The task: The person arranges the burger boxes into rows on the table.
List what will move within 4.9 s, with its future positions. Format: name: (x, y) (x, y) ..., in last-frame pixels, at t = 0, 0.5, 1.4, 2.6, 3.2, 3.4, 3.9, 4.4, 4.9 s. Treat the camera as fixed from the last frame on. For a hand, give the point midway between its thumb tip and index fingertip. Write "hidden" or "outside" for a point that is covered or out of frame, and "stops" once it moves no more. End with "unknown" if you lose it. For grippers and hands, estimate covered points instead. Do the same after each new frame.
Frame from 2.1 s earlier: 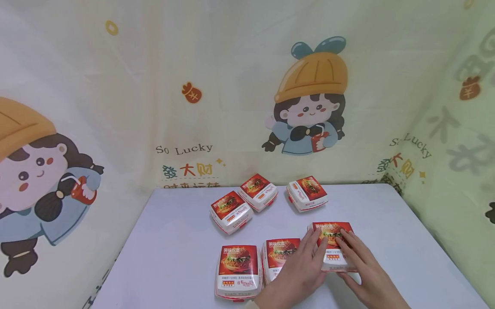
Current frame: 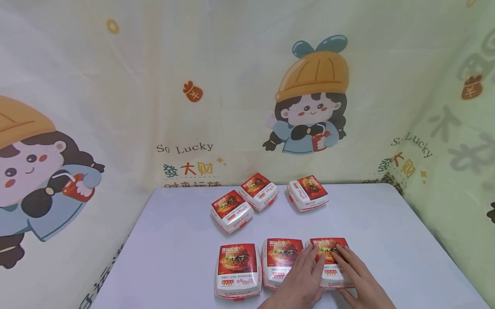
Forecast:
left hand: (329, 277) (328, 278) (323, 271) (286, 246) (265, 234) (259, 233) (250, 228) (244, 224) (241, 221)
right hand: (334, 278) (333, 279) (327, 272) (302, 249) (288, 240) (283, 238) (271, 232) (266, 225) (260, 222)

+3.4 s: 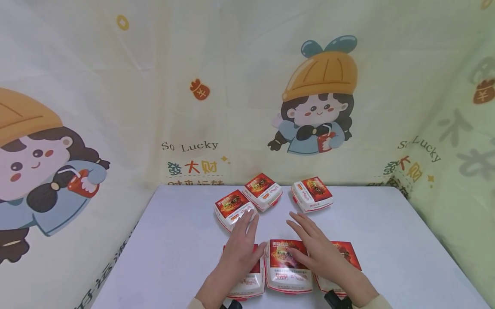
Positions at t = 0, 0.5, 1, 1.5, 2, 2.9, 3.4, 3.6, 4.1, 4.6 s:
left hand: (263, 233) (254, 227) (248, 224) (245, 221) (239, 218) (232, 215) stops
right hand: (287, 238) (275, 232) (270, 225) (264, 222) (257, 218) (241, 215) stops

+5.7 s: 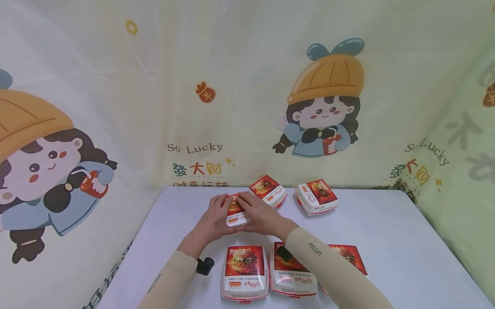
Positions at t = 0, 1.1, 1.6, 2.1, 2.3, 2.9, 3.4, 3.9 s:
red and white burger box: (237, 212) (242, 215) (245, 218) (246, 220) (246, 221) (247, 223) stops
left hand: (235, 215) (241, 219) (242, 222) (243, 225) (243, 226) (244, 228) stops
right hand: (237, 217) (242, 219) (247, 221) (249, 226) (249, 226) (249, 229) stops

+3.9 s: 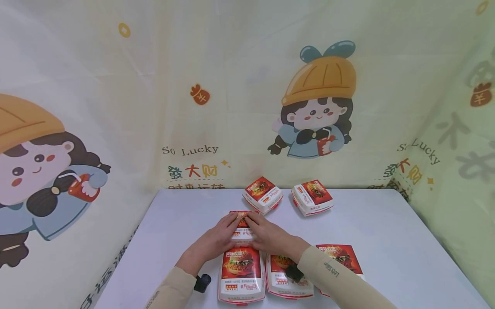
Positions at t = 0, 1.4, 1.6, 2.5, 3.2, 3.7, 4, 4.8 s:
left hand: (240, 233) (240, 232) (241, 233) (246, 232) (249, 225) (254, 211) (256, 206) (264, 195)
right hand: (246, 233) (247, 235) (248, 236) (261, 238) (265, 226) (272, 208) (272, 203) (269, 205)

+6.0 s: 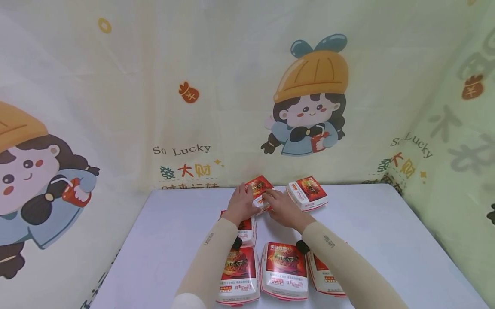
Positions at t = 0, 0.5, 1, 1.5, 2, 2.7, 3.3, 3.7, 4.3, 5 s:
red and white burger box: (259, 194) (260, 192) (265, 194) (265, 197) (268, 199) (269, 201) (271, 203) (271, 204) (270, 207) (271, 210)
left hand: (254, 199) (255, 197) (260, 198) (259, 200) (266, 203) (268, 207) (267, 210) (267, 211) (267, 214) (269, 219)
right hand: (265, 206) (265, 202) (266, 203) (266, 206) (267, 208) (267, 209) (268, 212) (269, 213) (271, 216) (273, 219)

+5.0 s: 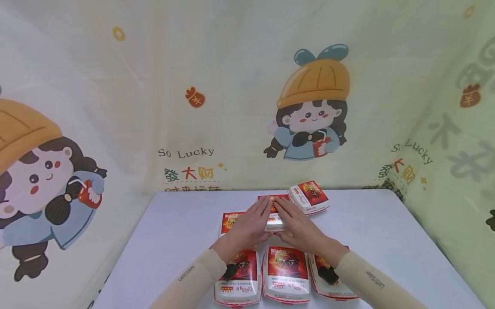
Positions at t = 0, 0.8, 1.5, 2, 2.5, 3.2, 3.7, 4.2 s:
red and white burger box: (274, 213) (275, 218) (276, 225) stops
left hand: (272, 221) (273, 227) (275, 234) (274, 234) (272, 236) (273, 237) (277, 227) (281, 216)
right hand: (275, 222) (277, 227) (279, 232) (279, 234) (278, 239) (281, 238) (286, 231) (299, 217)

